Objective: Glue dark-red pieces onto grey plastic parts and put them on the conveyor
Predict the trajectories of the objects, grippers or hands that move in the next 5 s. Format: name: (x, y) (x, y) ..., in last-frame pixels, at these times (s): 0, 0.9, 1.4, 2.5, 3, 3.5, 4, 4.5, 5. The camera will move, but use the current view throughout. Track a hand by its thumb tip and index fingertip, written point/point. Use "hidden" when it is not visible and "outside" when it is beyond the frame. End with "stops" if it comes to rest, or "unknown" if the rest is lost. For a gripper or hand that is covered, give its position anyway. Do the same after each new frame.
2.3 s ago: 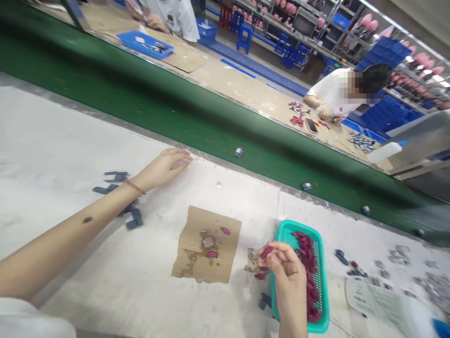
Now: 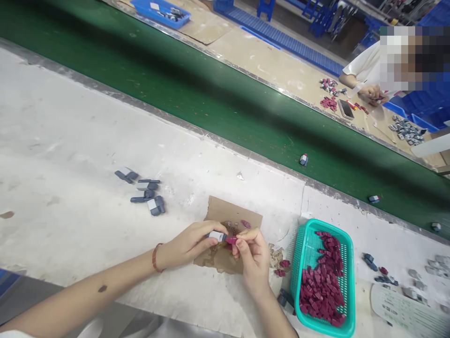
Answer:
grey plastic part: (217, 236) (224, 249) (255, 170) (351, 189) stops
grey plastic part: (155, 206) (155, 206) hidden (164, 205) (201, 204) (205, 208) (211, 227) (215, 235) (215, 240)
dark-red piece: (231, 240) (230, 249) (261, 169) (354, 189) stops
dark-red piece: hidden hidden hidden (232, 228) (222, 231) (223, 231) (235, 228) (225, 235) (223, 240)
left hand: (216, 239)/(227, 237) (224, 248)/(216, 256) (250, 166)/(246, 160) (165, 209)/(165, 207) (212, 209)/(210, 207) (216, 214)/(218, 211) (215, 232)/(223, 228) (219, 241)/(224, 236) (217, 246)/(220, 246)
right hand: (240, 237)/(238, 244) (229, 245)/(228, 253) (307, 272)/(302, 266) (240, 233)/(229, 230) (226, 231)/(224, 242) (229, 229)/(226, 240) (242, 224)/(239, 232) (233, 229)/(230, 239) (227, 236)/(223, 246)

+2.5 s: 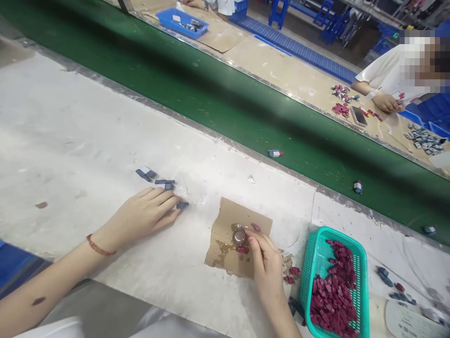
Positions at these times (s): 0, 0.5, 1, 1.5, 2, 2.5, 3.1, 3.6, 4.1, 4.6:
grey plastic part: (180, 205) (220, 208) (222, 214) (227, 235) (229, 244) (224, 246) (225, 214) (254, 148) (327, 184) (327, 184)
grey plastic part: (146, 174) (146, 174) (146, 174) (146, 174) (146, 174) (146, 174) (146, 174) (146, 174) (148, 173) (165, 175)
dark-red piece: (246, 232) (239, 238) (240, 240) (251, 238) (239, 247) (231, 248) (233, 214) (260, 149) (334, 186) (334, 186)
left hand: (180, 209)/(180, 207) (226, 212)/(223, 210) (229, 216)/(230, 213) (228, 234)/(234, 231) (232, 244)/(235, 239) (230, 249)/(232, 249) (244, 223)/(244, 221) (261, 151)/(260, 149) (162, 174)/(164, 165) (172, 171)/(177, 175)
right hand: (251, 237)/(241, 233) (237, 234)/(235, 245) (240, 233)/(237, 243) (254, 228)/(250, 236) (246, 233)/(241, 242) (240, 239)/(234, 249) (321, 284)/(313, 290) (319, 290)/(310, 285) unknown

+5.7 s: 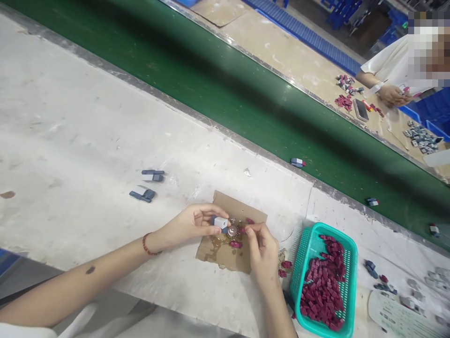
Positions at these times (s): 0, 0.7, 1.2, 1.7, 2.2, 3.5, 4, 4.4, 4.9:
grey plastic part: (221, 224) (223, 232) (220, 233) (225, 241) (249, 193) (369, 198) stops
grey plastic part: (153, 176) (153, 176) (153, 176) (153, 176) (153, 176) (145, 179) (167, 187) (206, 220) (211, 228)
dark-red piece: (245, 229) (235, 235) (228, 234) (234, 241) (259, 194) (374, 197) stops
dark-red piece: hidden hidden hidden hidden hidden (260, 245) (230, 236) (228, 233) (243, 231)
left hand: (223, 233)/(224, 220) (227, 237)/(231, 231) (225, 237)/(232, 233) (223, 243)/(231, 243) (245, 192)/(241, 186) (158, 192)/(164, 178) (167, 177)/(179, 180) (215, 225)/(213, 220) (218, 237)/(220, 221)
right hand: (249, 227)/(243, 233) (244, 229)/(238, 238) (232, 233)/(227, 241) (236, 236)/(232, 244) (320, 271)/(315, 265) (261, 237)/(259, 243) (236, 231)/(232, 238) (232, 230)/(230, 241) (248, 228)/(242, 237)

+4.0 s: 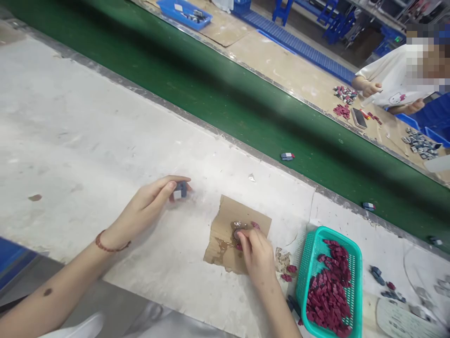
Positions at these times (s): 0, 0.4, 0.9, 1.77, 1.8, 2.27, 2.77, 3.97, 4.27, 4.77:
grey plastic part: (179, 191) (215, 222) (219, 230) (223, 246) (223, 246) (224, 248) (247, 268) (283, 156) stops
grey plastic part: (153, 200) (153, 200) (153, 200) (153, 200) (153, 200) (153, 200) (153, 200) (151, 196) (159, 196) (212, 241)
dark-red piece: (238, 236) (237, 233) (250, 232) (239, 244) (239, 244) (241, 247) (289, 280) (296, 160) stops
dark-red piece: hidden hidden hidden hidden hidden hidden hidden (262, 257) (249, 236) (237, 234)
left hand: (181, 182)/(190, 185) (223, 227)/(221, 223) (225, 239)/(226, 224) (224, 249)/(231, 245) (224, 250)/(231, 245) (226, 252)/(227, 248) (238, 270)/(237, 263) (166, 198)/(164, 180) (170, 200)/(172, 190) (221, 238)/(219, 235)
right hand: (242, 234)/(238, 241) (238, 233)/(236, 244) (253, 231)/(247, 240) (241, 237)/(235, 250) (240, 238)/(234, 250) (238, 240)/(233, 253) (264, 275)/(248, 283) (267, 252)/(263, 260) (251, 235)/(247, 244) (242, 235)/(237, 247)

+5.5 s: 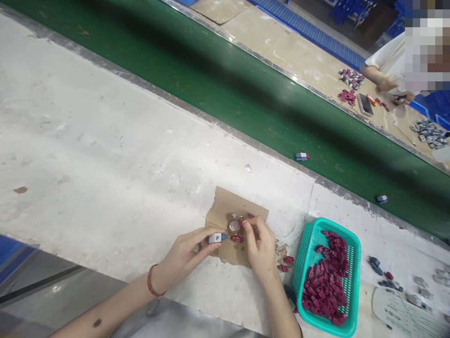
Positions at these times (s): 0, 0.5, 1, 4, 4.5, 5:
grey plastic part: (217, 238) (218, 243) (215, 250) (339, 164) stops
dark-red piece: (242, 222) (229, 240) (222, 248) (339, 158) stops
left hand: (217, 242)/(225, 235) (220, 246)/(229, 237) (218, 252)/(228, 244) (256, 143)/(259, 136) stops
right hand: (246, 221)/(242, 229) (236, 234)/(235, 244) (228, 244)/(223, 253) unknown

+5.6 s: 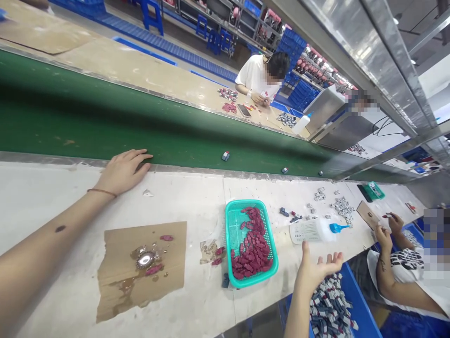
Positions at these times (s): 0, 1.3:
white glue bottle with blue nozzle: (313, 231) (322, 253)
left hand: (149, 162)/(153, 159) (194, 174)/(202, 171)
right hand: (304, 241)/(331, 245) (313, 244)/(336, 256)

